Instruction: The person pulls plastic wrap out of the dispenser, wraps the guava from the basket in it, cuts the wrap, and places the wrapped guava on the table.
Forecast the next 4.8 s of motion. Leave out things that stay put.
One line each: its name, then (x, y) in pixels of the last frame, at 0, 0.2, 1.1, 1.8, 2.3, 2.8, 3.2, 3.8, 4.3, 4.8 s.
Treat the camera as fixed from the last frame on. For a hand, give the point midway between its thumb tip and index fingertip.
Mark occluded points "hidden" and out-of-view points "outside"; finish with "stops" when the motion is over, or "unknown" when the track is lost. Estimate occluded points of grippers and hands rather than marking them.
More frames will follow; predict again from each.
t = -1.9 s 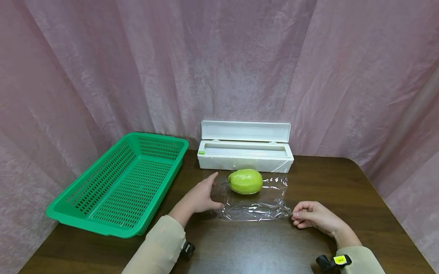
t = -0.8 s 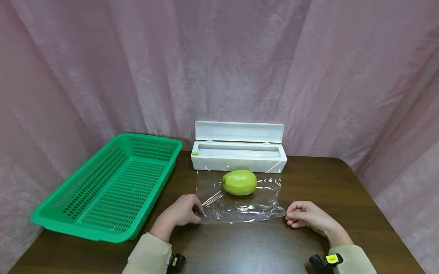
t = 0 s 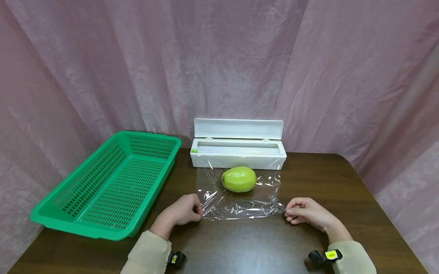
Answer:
clear plastic wrap sheet: (240, 197) (240, 197) (241, 194) (242, 182) (242, 179) (238, 178) (237, 178) (237, 178) (242, 175) (241, 174)
left hand: (197, 216) (198, 214) (198, 202) (198, 180) (199, 174) (200, 173) (199, 174) (211, 169) (237, 182) (235, 181)
right hand: (284, 211) (285, 212) (291, 202) (284, 176) (281, 167) (246, 170) (236, 171) (235, 168) (238, 166) (242, 168)

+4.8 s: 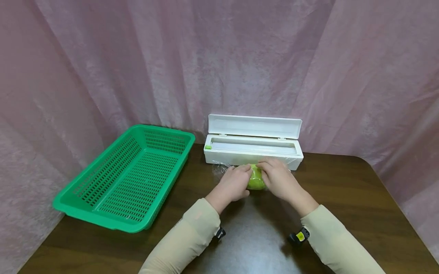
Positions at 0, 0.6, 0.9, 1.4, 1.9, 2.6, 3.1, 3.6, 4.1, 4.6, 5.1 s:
right hand: (256, 168) (252, 176) (252, 173) (252, 175) (252, 173) (253, 177) (254, 180) (255, 178) (256, 179) (257, 181) (253, 182)

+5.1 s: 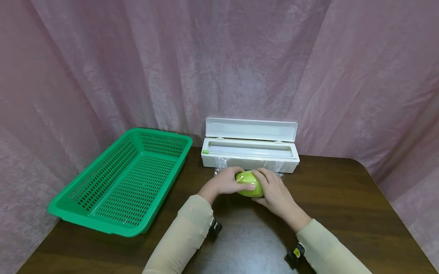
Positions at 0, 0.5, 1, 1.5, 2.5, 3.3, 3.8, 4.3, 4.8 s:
right hand: (251, 185) (251, 181) (252, 177) stops

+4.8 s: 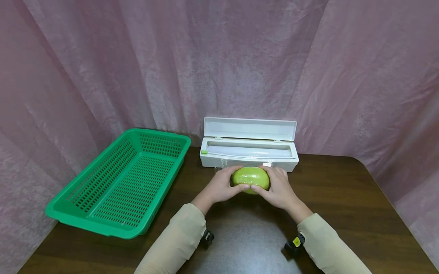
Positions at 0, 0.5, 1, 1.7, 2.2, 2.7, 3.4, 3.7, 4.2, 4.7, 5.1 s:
green guava: (250, 180) (251, 188) (252, 195) (251, 204) (249, 205) (246, 203) (243, 199) (241, 198) (236, 197) (227, 192) (227, 192)
clear plastic wrap sheet: (250, 172) (249, 176) (249, 179) (250, 185) (250, 183) (250, 181) (249, 178) (249, 177) (247, 177) (267, 175) (267, 175)
left hand: (244, 176) (243, 182) (244, 189) (243, 198) (243, 197) (243, 193) (239, 188) (238, 187) (233, 179) (218, 165) (208, 153)
right hand: (253, 176) (253, 182) (254, 188) (254, 197) (253, 196) (251, 193) (249, 187) (247, 184) (242, 178) (233, 170) (225, 164)

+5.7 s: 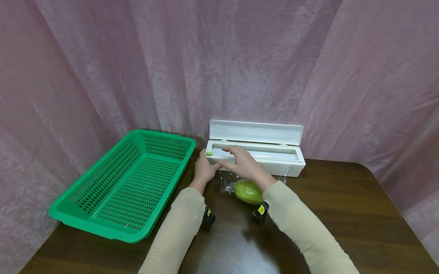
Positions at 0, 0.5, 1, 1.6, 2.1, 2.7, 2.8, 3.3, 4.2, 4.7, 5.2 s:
small green slide cutter: (209, 153) (209, 153) (209, 153) (209, 154) (211, 154) (215, 154) (216, 153) (218, 153) stops
right hand: (219, 155) (212, 155) (208, 154) (210, 155) (212, 154) (215, 155) (216, 155) (217, 154) (218, 155) stops

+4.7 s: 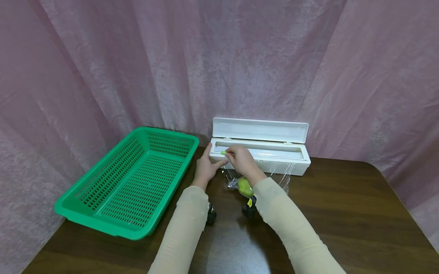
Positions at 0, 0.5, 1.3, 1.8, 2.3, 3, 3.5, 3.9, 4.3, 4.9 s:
right hand: (223, 153) (224, 153) (225, 153) (226, 153) (227, 153) (228, 153) (229, 153) stops

